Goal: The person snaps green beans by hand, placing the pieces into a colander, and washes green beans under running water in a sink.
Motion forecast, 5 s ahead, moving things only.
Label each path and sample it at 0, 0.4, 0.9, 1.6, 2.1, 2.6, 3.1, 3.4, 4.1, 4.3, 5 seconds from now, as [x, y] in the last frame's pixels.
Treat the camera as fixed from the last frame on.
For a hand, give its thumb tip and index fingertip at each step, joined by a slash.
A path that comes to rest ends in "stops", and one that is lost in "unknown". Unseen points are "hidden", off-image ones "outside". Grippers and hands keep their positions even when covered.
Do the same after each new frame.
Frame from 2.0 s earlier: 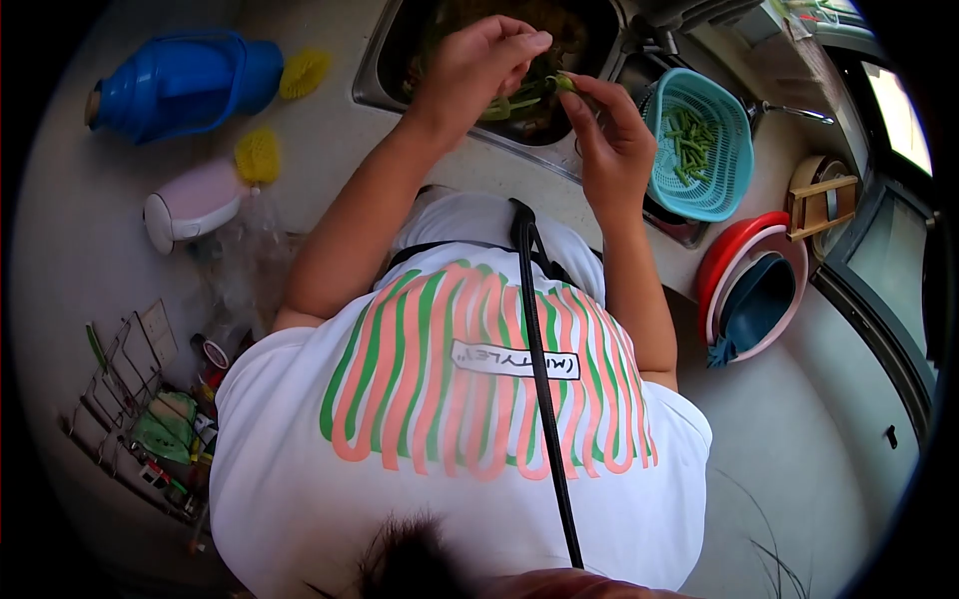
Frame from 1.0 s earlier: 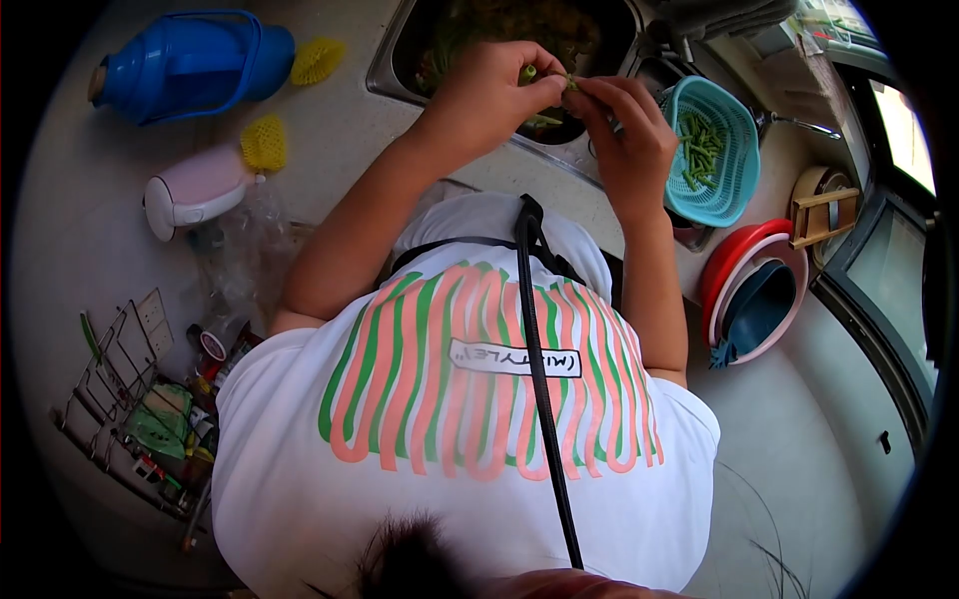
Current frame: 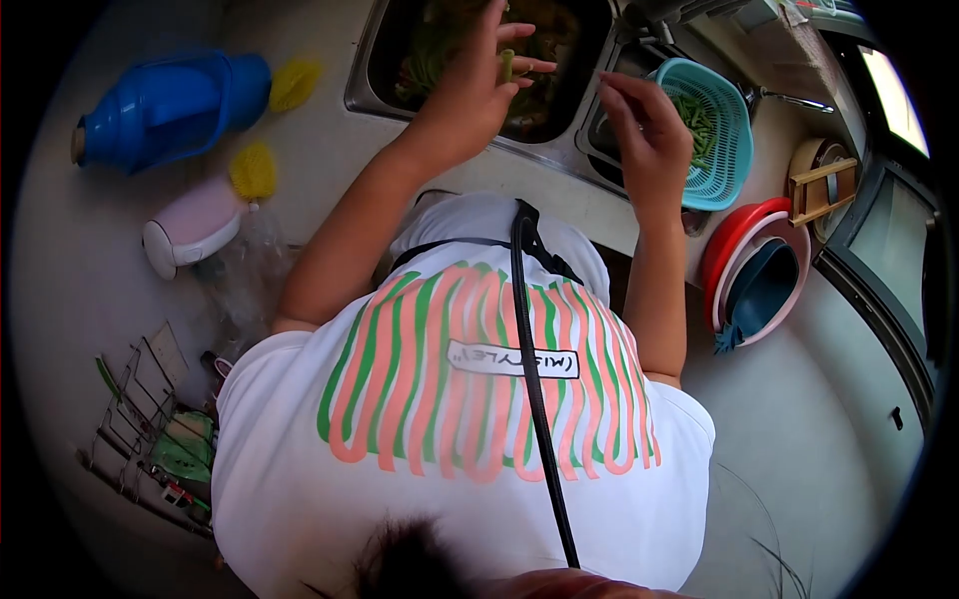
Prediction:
long green bean: [506, 66] [505, 71] [511, 86] [511, 52] [488, 69] [515, 73] [492, 58] [506, 71] [521, 77] [520, 79] [514, 96]
short green bean piece: hidden hidden hidden [533, 96] [552, 86] [547, 83] [684, 101] hidden hidden hidden hidden
left hand: [525, 82]/[514, 5] [526, 94]/[530, 51] [523, 95]/[527, 75] [512, 41]/[522, 31] [535, 80]/[536, 80] [539, 78]/[529, 72] [502, 77]/[518, 62] [507, 89]/[531, 38] [519, 90]/[516, 72] [517, 89]/[519, 76] [531, 99]/[537, 82]
right hand: [604, 98]/[605, 80] [550, 80]/[549, 65] [556, 105]/[556, 85] [540, 105]/[546, 99] [562, 101]/[566, 82] [559, 101]/[559, 84] [693, 116]/[703, 100] [665, 113]/[676, 96] [565, 83]/[569, 62] [552, 95]/[556, 76] [562, 104]/[565, 92]

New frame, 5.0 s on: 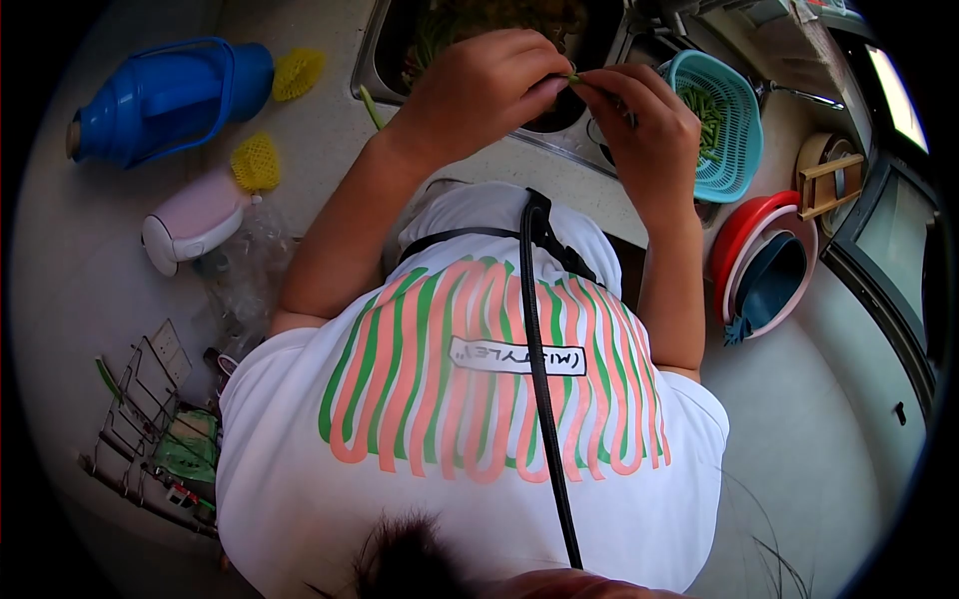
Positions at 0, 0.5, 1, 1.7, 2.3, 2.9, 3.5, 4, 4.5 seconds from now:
long green bean: [539, 81] [518, 110] [506, 26] [529, 58] [407, 87] [544, 83] [445, 24] [517, 33] [503, 60]
short green bean piece: hidden [583, 65] [579, 73] [566, 75] [687, 89] hidden hidden hidden hidden
left hand: [557, 85]/[563, 68] [561, 55]/[566, 40] [536, 32]/[545, 28] [556, 78]/[547, 64] [521, 63]/[540, 31] [544, 96]/[567, 40] [537, 83]/[539, 69] [523, 33]/[531, 22] [545, 72]/[541, 67]
right hand: [588, 91]/[592, 79] [581, 85]/[590, 76] [576, 96]/[583, 80] [579, 90]/[577, 74] [714, 113]/[714, 94] [573, 96]/[574, 77] [569, 93]/[567, 77] [562, 88]/[565, 76] [576, 84]/[575, 68]

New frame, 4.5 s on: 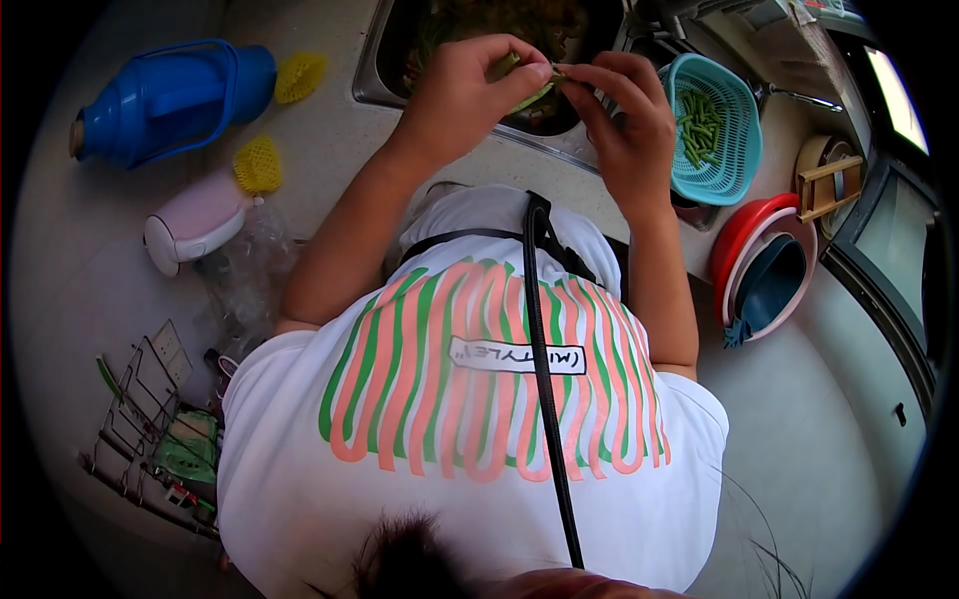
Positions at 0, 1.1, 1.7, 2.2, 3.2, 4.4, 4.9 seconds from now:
long green bean: [503, 64] [510, 52] [428, 68] [540, 81] [492, 35] [524, 65] [542, 81]
short green bean piece: [557, 78] [687, 106] hidden hidden hidden hidden hidden
left hand: [545, 76]/[541, 71] [519, 64]/[540, 37] [551, 106]/[566, 52] [534, 89]/[542, 72] [483, 18]/[499, 1] [519, 74]/[543, 47] [537, 85]/outside
right hand: [576, 88]/[575, 73] [709, 121]/[708, 98] [575, 111]/[572, 76] [583, 106]/[585, 89] [554, 105]/[562, 86] [741, 127]/[745, 116] [571, 100]/[576, 72]

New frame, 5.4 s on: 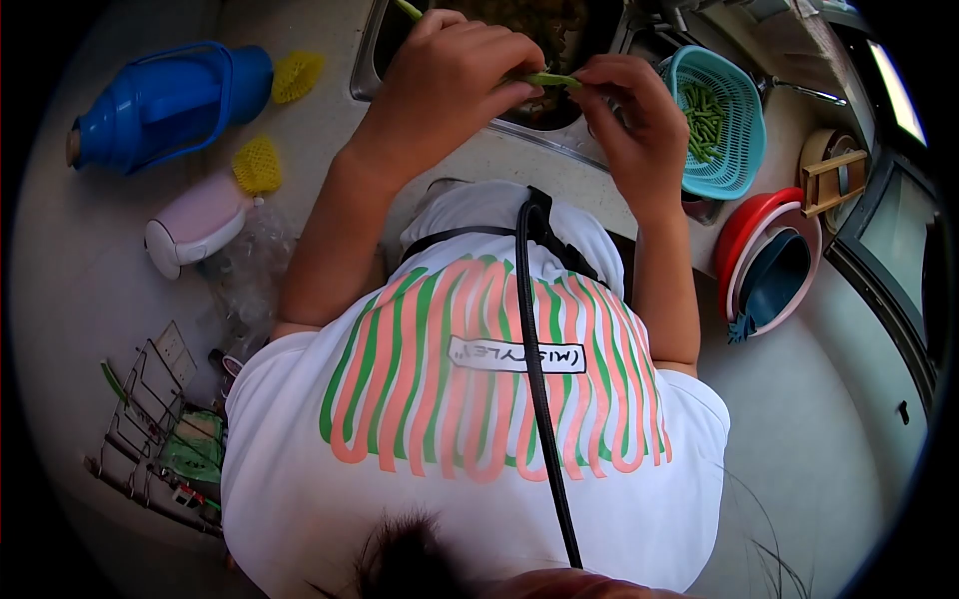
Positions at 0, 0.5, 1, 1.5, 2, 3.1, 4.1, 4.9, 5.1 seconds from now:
long green bean: [532, 78] [545, 82] [541, 78] [522, 17] [510, 64] [542, 41] [545, 77] [536, 55] [514, 28]
short green bean piece: hidden hidden hidden [542, 82] [550, 70] [637, 67] hidden hidden hidden
left hand: [522, 88]/[534, 60] [530, 89]/[538, 73] [535, 81]/[542, 70] [491, 15]/[515, 14] [535, 73]/[529, 65] [536, 61]/[561, 23] [533, 89]/[533, 64] [538, 55]/[543, 45] [518, 25]/[529, 20]
right hand: [583, 94]/[588, 76] [574, 97]/[573, 65] [567, 94]/[566, 83] [550, 101]/[548, 85] [567, 86]/[569, 67] [678, 87]/[668, 60] [591, 94]/[592, 80] [561, 79]/[568, 71] [554, 90]/[559, 80]

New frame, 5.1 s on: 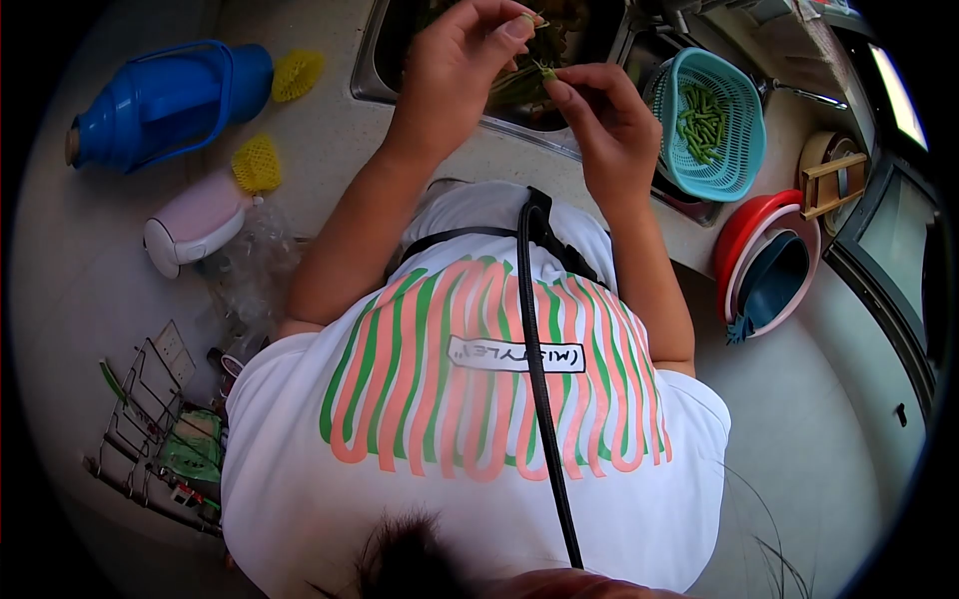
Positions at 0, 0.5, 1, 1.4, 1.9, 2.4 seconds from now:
long green bean: [517, 30] [498, 52] [500, 66] [500, 88] [521, 120] [515, 104]
short green bean piece: [548, 75] [572, 73] [582, 80] [588, 104] [570, 120] [567, 117]
left hand: [521, 26]/[532, 21] [545, 70]/[552, 59] [562, 96]/[562, 69] [557, 122]/[574, 82] [487, 98]/[520, 67] [524, 117]/[561, 61]
right hand: [556, 92]/[561, 82] [577, 94]/[579, 71] [585, 104]/[594, 74] [587, 124]/[609, 94] [572, 138]/[586, 107] [570, 143]/[582, 108]

